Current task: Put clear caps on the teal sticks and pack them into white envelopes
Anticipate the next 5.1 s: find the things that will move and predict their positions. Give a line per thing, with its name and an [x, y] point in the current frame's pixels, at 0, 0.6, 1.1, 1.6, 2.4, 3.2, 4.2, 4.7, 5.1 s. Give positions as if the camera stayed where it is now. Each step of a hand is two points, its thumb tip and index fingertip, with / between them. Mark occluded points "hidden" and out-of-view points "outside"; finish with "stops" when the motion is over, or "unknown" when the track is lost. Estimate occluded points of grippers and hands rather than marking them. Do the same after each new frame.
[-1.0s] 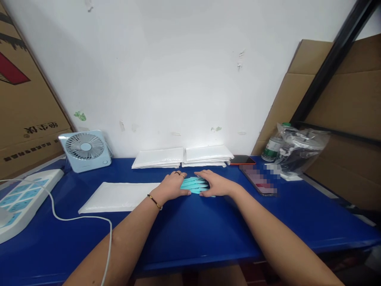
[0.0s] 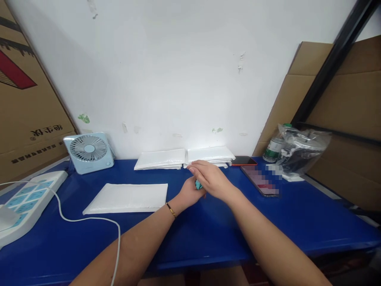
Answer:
bunch of teal sticks: [198, 184] [194, 177] [191, 180] [192, 181] [199, 195] [249, 186] [234, 208] [228, 216] [222, 224]
white padded envelope: [128, 198] [128, 198] [128, 198] [128, 198] [128, 198] [181, 181] [197, 209] [192, 211] [192, 210]
left hand: [209, 188]/[208, 188] [196, 180]/[189, 164] [201, 170]/[199, 183] [203, 172]/[197, 184] [210, 206]/[206, 186] [143, 191]/[134, 177] [213, 227]/[212, 194] [213, 220]/[208, 211] [215, 225]/[211, 207]
right hand: [193, 168]/[186, 172] [201, 185]/[203, 184] [199, 181]/[197, 159] [180, 165]/[172, 154] [196, 207]/[201, 211] [247, 199]/[254, 203] [244, 210]/[236, 202] [229, 216]/[218, 200] [227, 189]/[212, 189]

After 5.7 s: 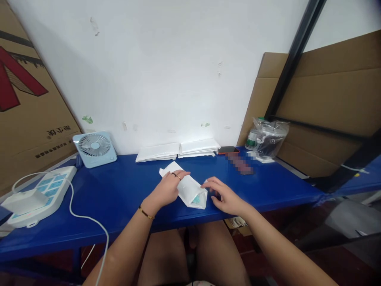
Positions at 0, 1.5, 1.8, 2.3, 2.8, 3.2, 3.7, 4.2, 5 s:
white padded envelope: [185, 185] [184, 185] [184, 182] [182, 179] [197, 141] stops
white padded envelope: [158, 150] [158, 150] [158, 150] [158, 150] [158, 150] [158, 150] [163, 151] [171, 144] [169, 132]
left hand: [179, 189]/[193, 177] [179, 205]/[177, 210] [177, 203]/[176, 206] [180, 193]/[177, 195] [170, 161]/[168, 164] [164, 160]/[163, 161] [154, 153]/[159, 153] [167, 133]/[159, 127] [169, 121]/[160, 115]
right hand: [213, 198]/[201, 191] [193, 209]/[190, 205] [187, 208]/[188, 206] [188, 198]/[185, 198] [209, 139]/[213, 139] [183, 150]/[179, 143] [177, 145]/[175, 146] [195, 154]/[188, 154] [193, 152]/[192, 158]

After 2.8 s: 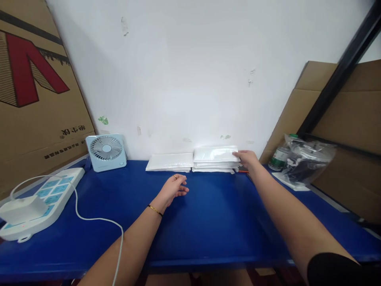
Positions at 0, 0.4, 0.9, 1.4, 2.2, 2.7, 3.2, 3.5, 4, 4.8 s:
white padded envelope: [170, 160] [170, 160] [179, 162] [189, 156] [193, 143] [186, 143] [197, 149] [154, 188] stops
bunch of teal sticks: hidden hidden hidden hidden [225, 174] [213, 181] [213, 183] [213, 183] [224, 185] [225, 199]
teal stick: hidden hidden hidden hidden hidden [257, 199] [257, 199] [257, 199] [261, 190] [264, 200]
left hand: [187, 176]/[184, 180] [178, 172]/[177, 173] [169, 164]/[174, 164] [189, 145]/[180, 136] [197, 132]/[184, 123] [195, 134]/[184, 122] [201, 161]/[197, 142] [185, 193]/[182, 165] [215, 191]/[213, 180] [214, 203]/[215, 192]
right hand: [232, 153]/[235, 153] [200, 163]/[197, 154] [196, 158]/[193, 158] [214, 169]/[206, 168] [212, 166]/[210, 174] [215, 171]/[215, 177] [211, 173]/[211, 178] [218, 177]/[220, 179] [248, 196]/[245, 194] [237, 186]/[237, 183]

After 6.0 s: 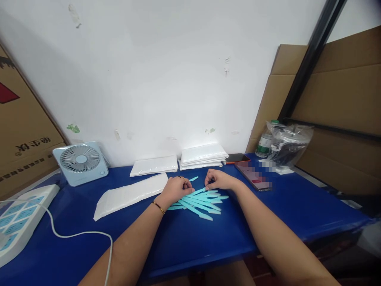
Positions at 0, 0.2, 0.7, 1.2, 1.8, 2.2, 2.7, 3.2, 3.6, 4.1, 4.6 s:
teal stick: [196, 192] [196, 190] [190, 189] [189, 183] hidden hidden hidden hidden hidden hidden hidden
teal stick: hidden hidden hidden hidden [197, 196] [198, 197] [189, 188] hidden hidden hidden hidden
left hand: [193, 190]/[190, 190] [192, 191]/[189, 193] [192, 192]/[189, 191] [185, 185]/[183, 185] [189, 187]/[186, 189] [194, 194]/[190, 194] [186, 185]/[184, 185] [189, 191]/[186, 193] [192, 192]/[189, 193] [187, 187]/[186, 192] [185, 186]/[184, 185]
right hand: [207, 190]/[206, 186] [205, 188]/[207, 186] [213, 194]/[213, 191] [214, 186]/[213, 182] [210, 184]/[211, 185] [210, 198]/[210, 194] [210, 187]/[210, 184] [206, 188]/[207, 187] [224, 199]/[222, 195] [213, 188]/[212, 188] [214, 181]/[213, 181]

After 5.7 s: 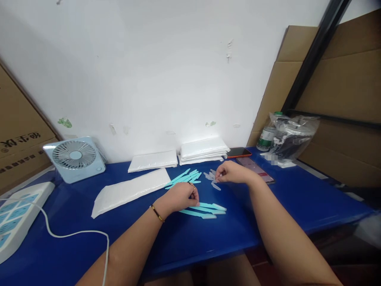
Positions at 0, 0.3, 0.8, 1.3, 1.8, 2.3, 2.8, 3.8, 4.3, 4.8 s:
bunch of teal sticks: [186, 178] [186, 178] [186, 178] [186, 178] [191, 177] [186, 181] [186, 181] [186, 181] [186, 181] [196, 188]
teal stick: [204, 205] [198, 186] [171, 199] [152, 203] hidden hidden hidden hidden hidden hidden
teal stick: [205, 210] [205, 210] [205, 210] [205, 210] [205, 210] [194, 183] hidden hidden hidden hidden
teal stick: [195, 214] [195, 214] [195, 214] [195, 214] [195, 214] [195, 214] [199, 213] [186, 169] [190, 172] hidden
left hand: [199, 204]/[197, 204] [190, 186]/[188, 188] [174, 199]/[169, 197] [167, 196]/[167, 198] [188, 183]/[188, 179] [188, 186]/[185, 186] [197, 212]/[195, 210] [183, 171]/[182, 172] [188, 174]/[186, 172] [195, 196]/[195, 185]
right hand: [217, 183]/[217, 183] [213, 188]/[214, 187] [209, 181]/[206, 180] [194, 186]/[190, 183] [209, 172]/[208, 171] [207, 182]/[204, 181] [209, 172]/[207, 172] [205, 164]/[206, 165] [199, 171]/[199, 171] [210, 166]/[211, 164]

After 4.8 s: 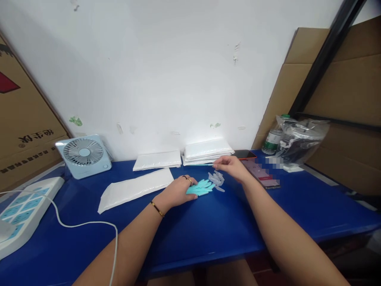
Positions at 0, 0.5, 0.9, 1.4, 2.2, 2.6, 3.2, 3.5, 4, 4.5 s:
bunch of teal sticks: [200, 188] [200, 199] stops
clear plastic cap: hidden [218, 184] [217, 180] [208, 172] hidden hidden hidden hidden hidden hidden
clear plastic cap: hidden hidden hidden hidden hidden [215, 180] [213, 179] [210, 177] [206, 178] hidden
left hand: [198, 197]/[199, 185] [201, 200]/[200, 197] [194, 182]/[192, 184] [190, 176]/[189, 181] [198, 192]/[196, 187] [199, 195]/[195, 196] [192, 181]/[189, 184] [192, 181]/[189, 183] [191, 178]/[189, 181] [199, 195]/[196, 193]
right hand: [214, 167]/[214, 165] [220, 183]/[217, 181] [221, 188]/[221, 186] [211, 175]/[213, 175] [215, 184]/[210, 183] [223, 186]/[218, 186] [220, 182]/[215, 180] [215, 182]/[211, 181] [210, 180]/[207, 179] [224, 184]/[219, 182]

